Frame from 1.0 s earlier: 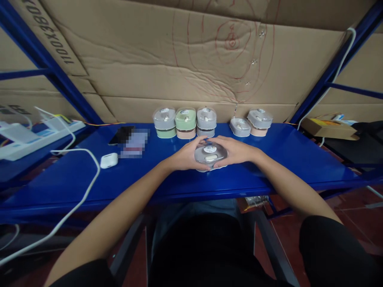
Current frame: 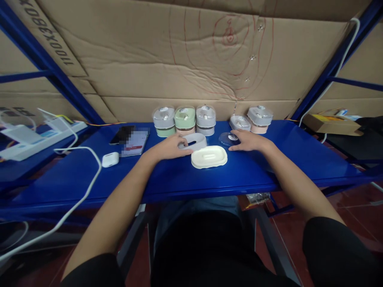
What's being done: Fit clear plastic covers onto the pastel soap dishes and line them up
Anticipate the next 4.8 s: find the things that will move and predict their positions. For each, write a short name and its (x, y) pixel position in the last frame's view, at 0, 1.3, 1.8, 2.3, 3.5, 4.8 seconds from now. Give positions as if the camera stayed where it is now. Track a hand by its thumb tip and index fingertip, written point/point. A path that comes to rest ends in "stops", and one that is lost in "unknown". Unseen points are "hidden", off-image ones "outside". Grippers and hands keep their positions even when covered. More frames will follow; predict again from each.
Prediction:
grey soap dish: (193, 143) (210, 154) (208, 155) (208, 154) (239, 116) (241, 118)
clear plastic cover: (229, 139) (210, 150) (209, 151) (208, 151) (239, 113) (241, 114)
cream soap dish base: (209, 157) (214, 164) hidden hidden hidden hidden
grey soap dish: (206, 116) (206, 116) (206, 116) (206, 116) (208, 117) (207, 154)
clear plastic cover: (206, 112) (206, 112) (206, 112) (206, 112) (207, 111) (207, 145)
left hand: (193, 152)/(188, 149) (210, 170)/(205, 131) (210, 170)/(208, 140) (210, 169)/(210, 144) (205, 129)/(212, 113) (205, 165)/(206, 136)
right hand: (229, 150)/(228, 133) (209, 163)/(200, 140) (208, 165)/(202, 142) (209, 167)/(203, 142) (233, 116)/(247, 111) (209, 152)/(204, 134)

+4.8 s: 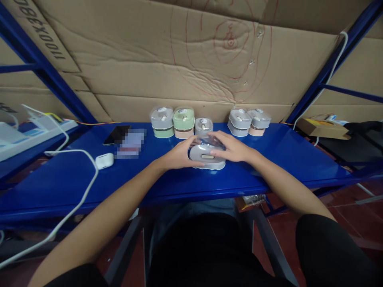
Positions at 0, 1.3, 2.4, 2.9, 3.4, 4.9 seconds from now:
grey soap dish: (207, 156) (209, 154) (214, 155) (227, 146) (218, 129) (220, 130)
clear plastic cover: (207, 147) (227, 142) (214, 151) (226, 143) (218, 126) (221, 124)
cream soap dish base: (209, 167) (211, 165) (221, 167) hidden hidden hidden
grey soap dish: (204, 127) (204, 127) (204, 127) (206, 128) (201, 144) (205, 152)
clear plastic cover: (204, 124) (204, 124) (204, 124) (205, 125) (201, 141) (229, 142)
left hand: (205, 166)/(206, 138) (205, 167)/(205, 149) (209, 166)/(204, 132) (211, 145)/(212, 130) (210, 153)/(204, 141) (197, 157)/(197, 154)
right hand: (209, 154)/(204, 135) (224, 152)/(225, 140) (216, 170)/(210, 140) (232, 160)/(237, 148) (217, 138)/(224, 132) (226, 153)/(229, 138)

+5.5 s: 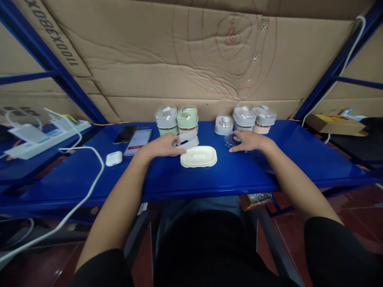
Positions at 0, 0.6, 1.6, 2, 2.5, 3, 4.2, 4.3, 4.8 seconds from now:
grey soap dish: (187, 141) (205, 153) (212, 152) (219, 117) (223, 117) stops
clear plastic cover: (232, 141) (233, 141) (212, 147) (219, 113) (223, 112) stops
cream soap dish base: (199, 157) (199, 157) (209, 164) hidden hidden hidden hidden hidden hidden
green soap dish: (187, 118) (187, 118) (187, 118) (187, 118) (188, 118) (202, 127) (197, 136) (191, 138) (204, 146)
clear plastic cover: (187, 113) (187, 113) (187, 113) (187, 113) (188, 113) (202, 123) (232, 139) (231, 143) (233, 137)
left hand: (188, 151)/(179, 148) (201, 168)/(206, 153) (209, 164)/(207, 135) (197, 138)/(191, 120) (195, 128)/(196, 114) (194, 142)/(201, 127) (199, 145)/(195, 145) (194, 144)/(189, 144) (204, 159)/(202, 149)
right hand: (229, 151)/(232, 137) (229, 151)/(231, 137) (215, 168)/(204, 138) (216, 126)/(225, 108) (206, 117)/(222, 108) (212, 132)/(213, 118) (228, 150)/(227, 137) (229, 154)/(227, 136) (229, 148)/(228, 131)

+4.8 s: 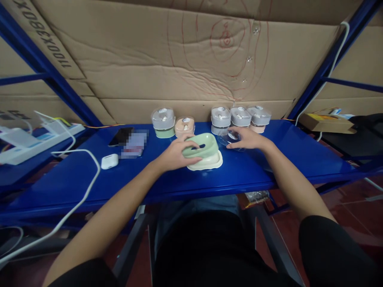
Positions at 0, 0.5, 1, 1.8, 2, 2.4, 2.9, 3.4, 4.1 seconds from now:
green soap dish: (201, 147) (210, 157) (205, 155) (210, 146) (205, 143) (192, 130) (197, 126) (203, 128) (203, 128)
clear plastic cover: (229, 137) (215, 143) (207, 151) (212, 143) (206, 140) (193, 126) (197, 123) (201, 123) (201, 123)
cream soap dish base: (207, 163) (213, 168) hidden hidden hidden hidden hidden hidden hidden
peach soap dish: (184, 128) (184, 128) (184, 128) (185, 131) (183, 145) (180, 150) (185, 152) (202, 156) (178, 143)
clear plastic cover: (184, 124) (184, 124) (184, 124) (186, 127) (184, 142) (180, 146) (185, 148) (204, 147) (226, 142)
cream soap dish base: hidden hidden hidden hidden hidden hidden hidden (206, 166) (202, 159)
left hand: (201, 159)/(200, 149) (210, 174)/(204, 136) (210, 174)/(201, 132) (191, 145)/(193, 131) (189, 148)/(181, 137) (185, 159)/(179, 143) (188, 164)/(186, 143) (202, 169)/(195, 135) (181, 150)/(178, 149)
right hand: (226, 148)/(225, 132) (213, 159)/(207, 135) (203, 168)/(195, 145) (210, 160)/(219, 137) (205, 158)/(214, 138) (191, 140)/(193, 126) (193, 134)/(198, 123) (203, 162)/(198, 139) (223, 153)/(226, 139)

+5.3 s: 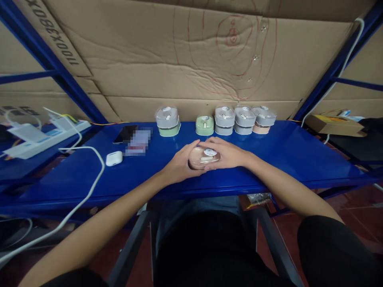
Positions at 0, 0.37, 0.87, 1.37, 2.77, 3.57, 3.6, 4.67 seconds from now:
peach soap dish: (204, 158) (195, 114) (208, 117) stops
clear plastic cover: (206, 154) (195, 110) (208, 112) stops
grey soap dish: (167, 118) (167, 118) (167, 118) (169, 116) (210, 149) (209, 148) (211, 153) (213, 154)
clear plastic cover: (167, 113) (167, 113) (167, 113) (170, 112) (235, 137) (239, 133) (239, 133) (215, 149)
left hand: (204, 170)/(200, 142) (200, 124)/(183, 109) (210, 112)/(196, 107) (181, 120)/(165, 111) (205, 159)/(209, 152) (203, 160)/(205, 149) (205, 164)/(207, 151) (210, 168)/(203, 134)
right hand: (205, 170)/(196, 145) (238, 115)/(229, 119) (284, 104)/(274, 110) (280, 104)/(271, 111) (227, 146)/(230, 138) (231, 145)/(234, 130) (231, 144)/(234, 129) (212, 164)/(204, 140)

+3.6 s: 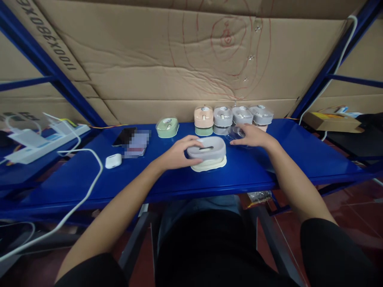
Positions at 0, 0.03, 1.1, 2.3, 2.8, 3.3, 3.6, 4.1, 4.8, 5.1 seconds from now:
grey soap dish: (206, 148) (208, 152) (211, 154) (187, 129) stops
clear plastic cover: (237, 132) (237, 132) (212, 148) (186, 124) stops
cream soap dish base: (209, 164) (209, 164) (217, 165) hidden hidden hidden hidden hidden hidden hidden
green soap dish: (168, 128) (168, 128) (168, 128) (168, 128) (167, 125) (171, 144) (201, 163) (205, 161) (172, 151) (200, 153)
clear plastic cover: (168, 124) (168, 124) (168, 124) (168, 124) (167, 121) (171, 140) (212, 149) (223, 138) (226, 143) (225, 139)
left hand: (202, 160)/(203, 149) (203, 164)/(206, 151) (208, 168)/(202, 134) (188, 135)/(181, 128) (174, 126)/(163, 120) (174, 152)/(164, 138) (196, 177)/(199, 154) (204, 174)/(206, 160) (173, 159)/(172, 156) (198, 166)/(197, 157)
right hand: (229, 144)/(232, 130) (229, 143)/(232, 128) (210, 164)/(203, 140) (222, 130)/(218, 138) (220, 132)/(218, 140) (217, 135)/(220, 143) (212, 165)/(205, 142) (220, 149)/(219, 134) (225, 154)/(224, 137) (223, 148)/(223, 133)

